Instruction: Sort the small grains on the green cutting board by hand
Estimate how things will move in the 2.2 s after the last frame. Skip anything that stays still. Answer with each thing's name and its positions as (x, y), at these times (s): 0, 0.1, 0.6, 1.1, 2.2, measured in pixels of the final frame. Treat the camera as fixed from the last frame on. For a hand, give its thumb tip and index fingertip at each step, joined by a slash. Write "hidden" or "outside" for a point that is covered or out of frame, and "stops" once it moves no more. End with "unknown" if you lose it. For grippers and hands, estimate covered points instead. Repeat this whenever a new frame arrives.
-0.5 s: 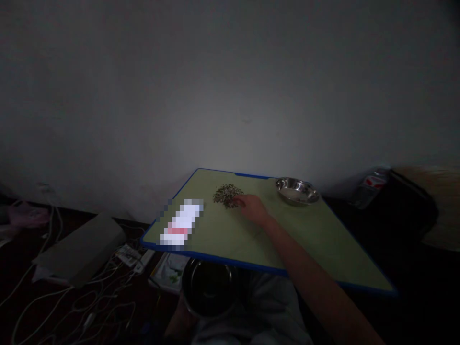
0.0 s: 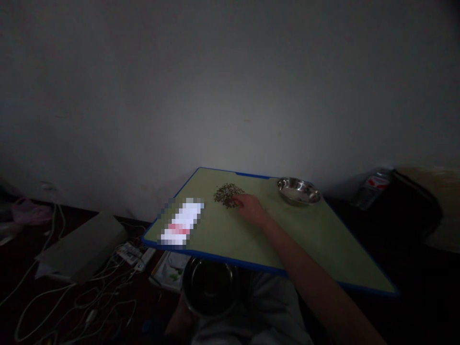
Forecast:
small bunch of grains: (231, 202) (231, 202) (229, 204) (225, 206) (228, 215)
right hand: (238, 203)/(229, 200) (236, 202)/(228, 201) (232, 203)/(224, 200) (228, 205)/(219, 204) (232, 212)/(225, 214)

